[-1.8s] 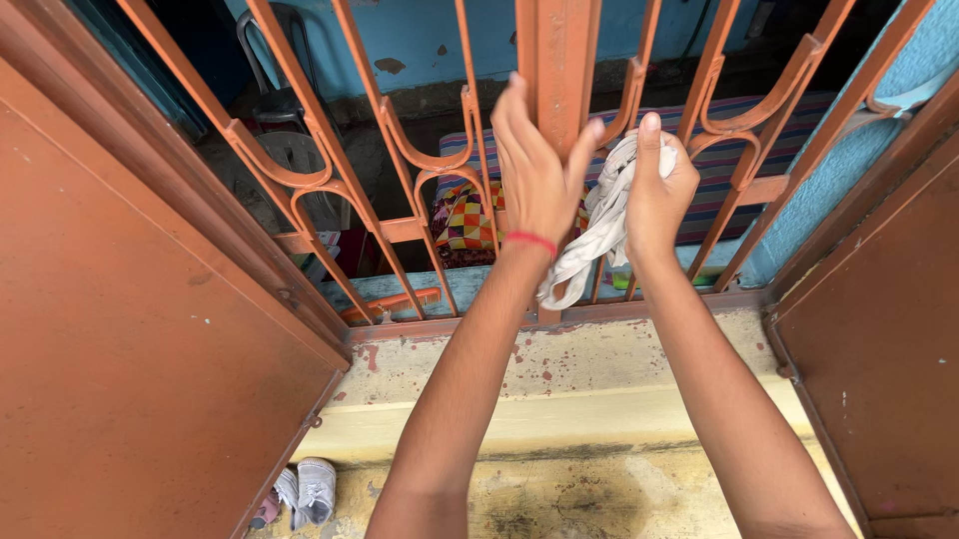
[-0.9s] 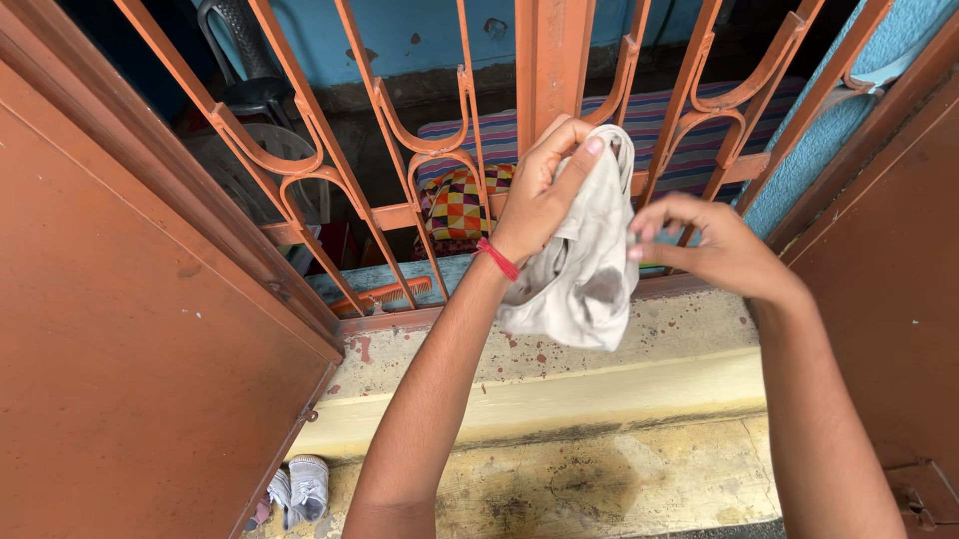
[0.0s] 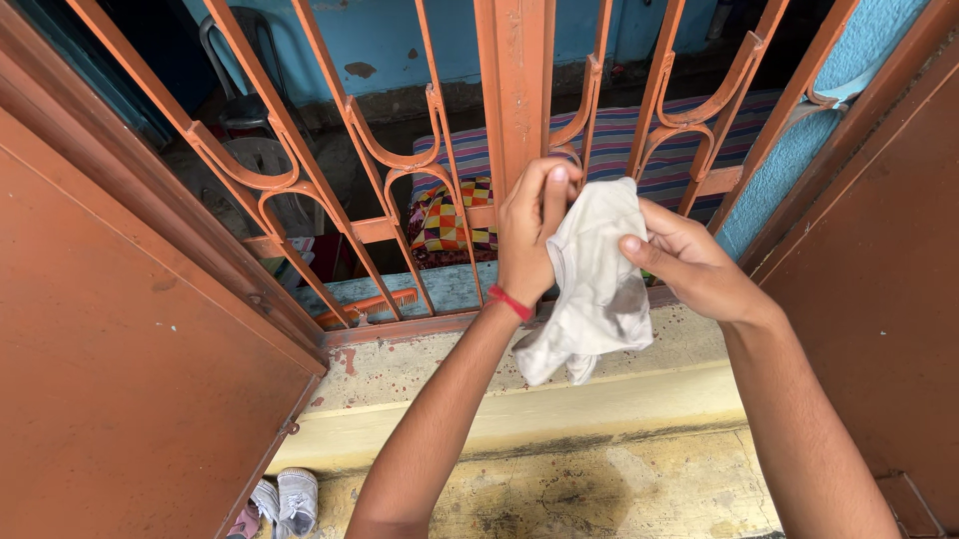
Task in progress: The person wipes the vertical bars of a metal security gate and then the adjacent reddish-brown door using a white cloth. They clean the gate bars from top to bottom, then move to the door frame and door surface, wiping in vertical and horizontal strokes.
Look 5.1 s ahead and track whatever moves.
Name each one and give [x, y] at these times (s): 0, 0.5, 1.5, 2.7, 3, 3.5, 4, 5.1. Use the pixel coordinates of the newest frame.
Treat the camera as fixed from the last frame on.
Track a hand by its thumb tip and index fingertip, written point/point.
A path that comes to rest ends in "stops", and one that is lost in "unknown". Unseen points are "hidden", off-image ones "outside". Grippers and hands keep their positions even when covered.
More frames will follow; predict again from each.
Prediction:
white cloth: [596, 281] [637, 296] [524, 236] [506, 231] [493, 143] [509, 249] [501, 129] [507, 155]
left hand: [562, 172]/[574, 176] [610, 253]/[604, 244] [401, 33]/[320, 18] [336, 76]/[296, 40] [437, 115]/[404, 54] [459, 140]/[429, 134] [459, 140]/[429, 150] [459, 140]/[428, 154]
right hand: [627, 243]/[599, 203] [643, 239]/[634, 239] [502, 192]/[515, 189] [480, 176]/[510, 175] [459, 43]/[501, 22] [489, 197]/[519, 166] [469, 15]/outside [471, 81]/[493, 27]

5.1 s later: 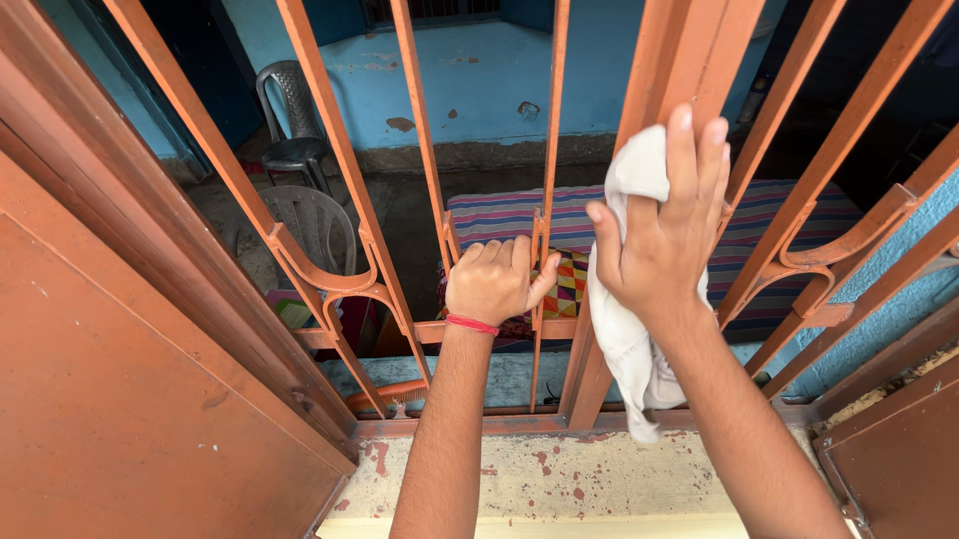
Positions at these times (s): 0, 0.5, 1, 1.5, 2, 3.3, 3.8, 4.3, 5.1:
white cloth: [629, 292] [601, 416] [631, 293] [622, 363] [655, 298] [651, 296] [615, 404] [658, 299] [662, 298]
right hand: [594, 206]/[628, 152] [565, 371]/[575, 352] [624, 216]/[643, 226] [641, 300]/[632, 288] [683, 214]/[668, 197] [680, 207]/[654, 187] [610, 376]/[613, 376] [678, 206]/[651, 192] [686, 214]/[657, 206]

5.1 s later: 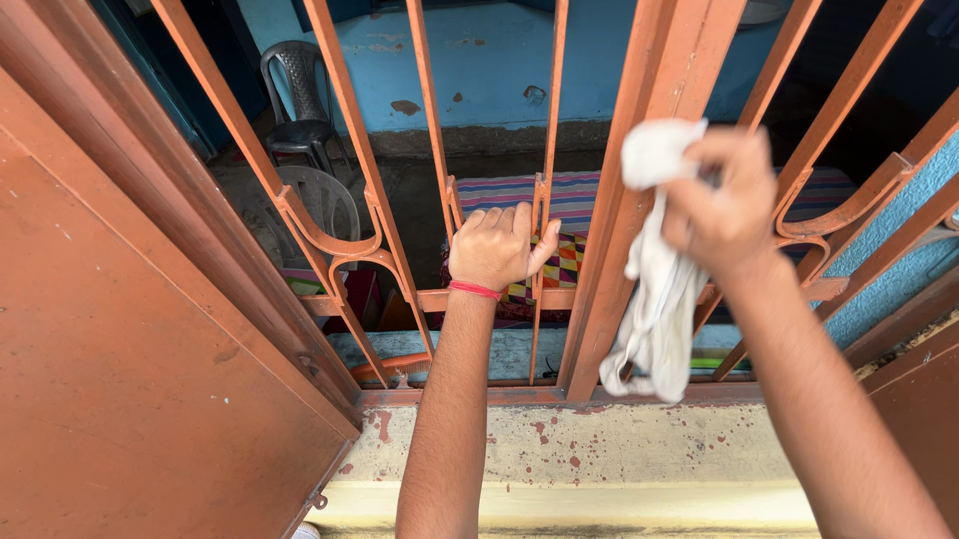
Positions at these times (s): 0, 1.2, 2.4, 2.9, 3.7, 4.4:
white cloth: [659, 262] [681, 238] [670, 277] [639, 346] [616, 362] [630, 327]
right hand: [685, 182]/[658, 173] [709, 149]/[690, 138] [708, 173]/[696, 155] [665, 273]/[658, 265] [638, 308]/[632, 291] [661, 259]/[659, 249]

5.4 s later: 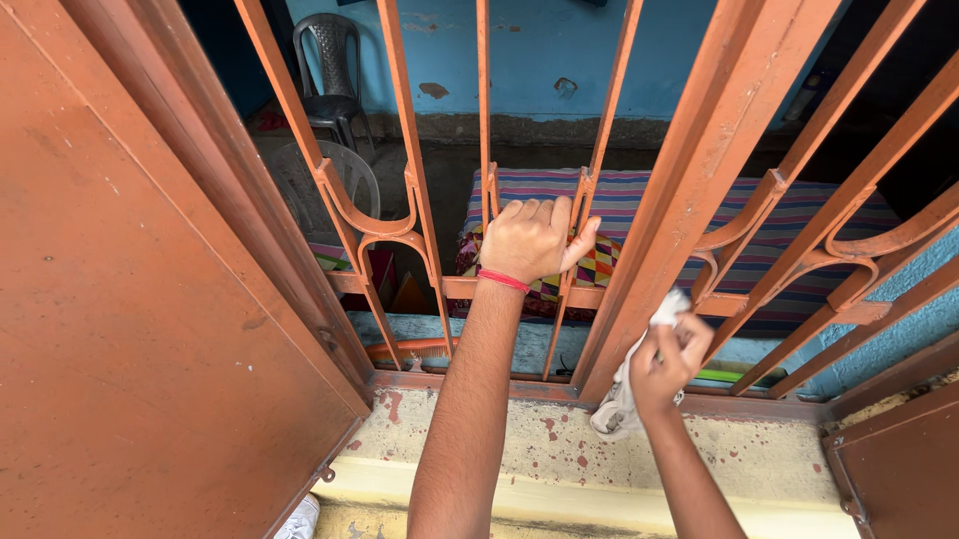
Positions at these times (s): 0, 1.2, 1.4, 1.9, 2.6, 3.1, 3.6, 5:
white cloth: [634, 374] [635, 379] [658, 354] [668, 332] [701, 282] [649, 369] [657, 428] [642, 219]
left hand: [594, 217]/[552, 226] [595, 215]/[554, 218] [594, 217]/[551, 224] [594, 218]/[550, 226] [593, 216]/[551, 224] [596, 211]/[560, 197] [674, 347]/[695, 334] [699, 103]/[749, 41]
right hand: [659, 324]/[657, 313] [667, 318]/[665, 307] [702, 268]/[701, 253] [712, 249]/[709, 241] [768, 162]/[763, 149] [675, 321]/[677, 306] [700, 352]/[689, 334] [828, 117]/[845, 78]

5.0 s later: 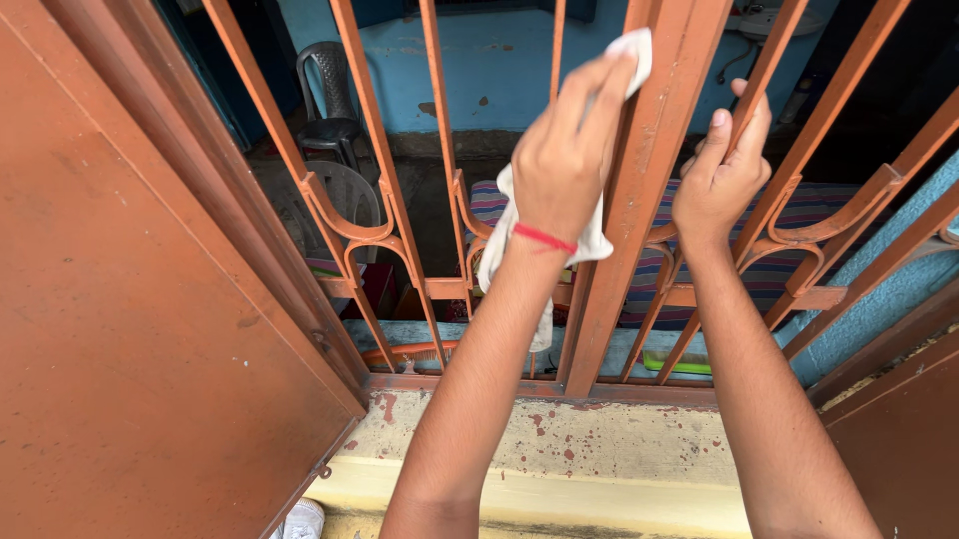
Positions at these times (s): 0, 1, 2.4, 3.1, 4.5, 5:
white cloth: [562, 202] [589, 233] [555, 372] [566, 339] [544, 367] [556, 355]
left hand: [600, 104]/[623, 52] [603, 109]/[617, 62] [566, 316]/[579, 294] [569, 280]/[587, 258] [546, 323]/[566, 308] [567, 300]/[583, 281]

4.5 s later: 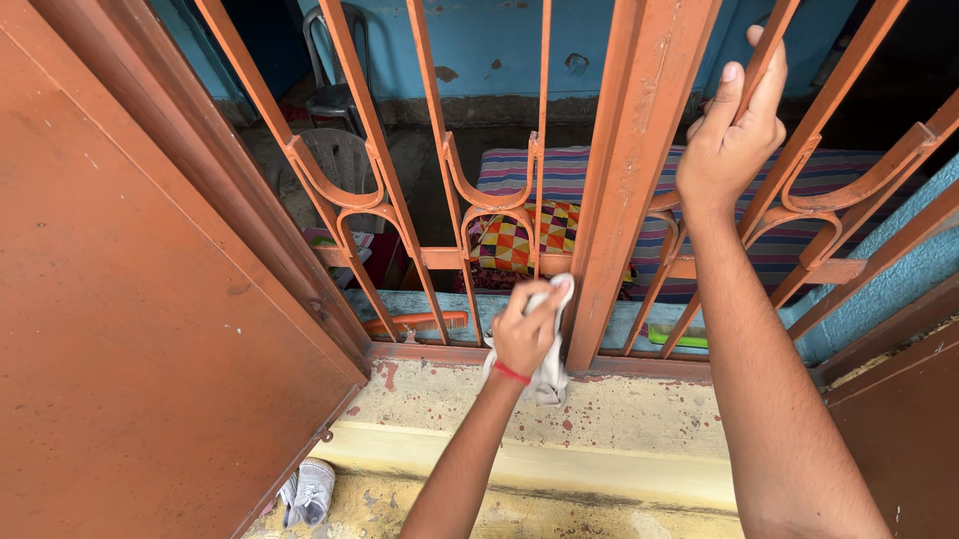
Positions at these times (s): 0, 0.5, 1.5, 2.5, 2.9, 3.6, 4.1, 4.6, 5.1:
white cloth: [542, 344] [555, 333] [550, 353] [561, 348] [568, 330] [561, 342] [574, 271] [546, 365] [575, 290]
left hand: [547, 300]/[568, 285] [568, 277]/[585, 258] [563, 300]/[575, 288] [566, 297]/[576, 285] [569, 271]/[580, 258] [568, 291]/[578, 279] [580, 189]/[600, 167] [560, 336]/[568, 323] [580, 228]/[592, 207]

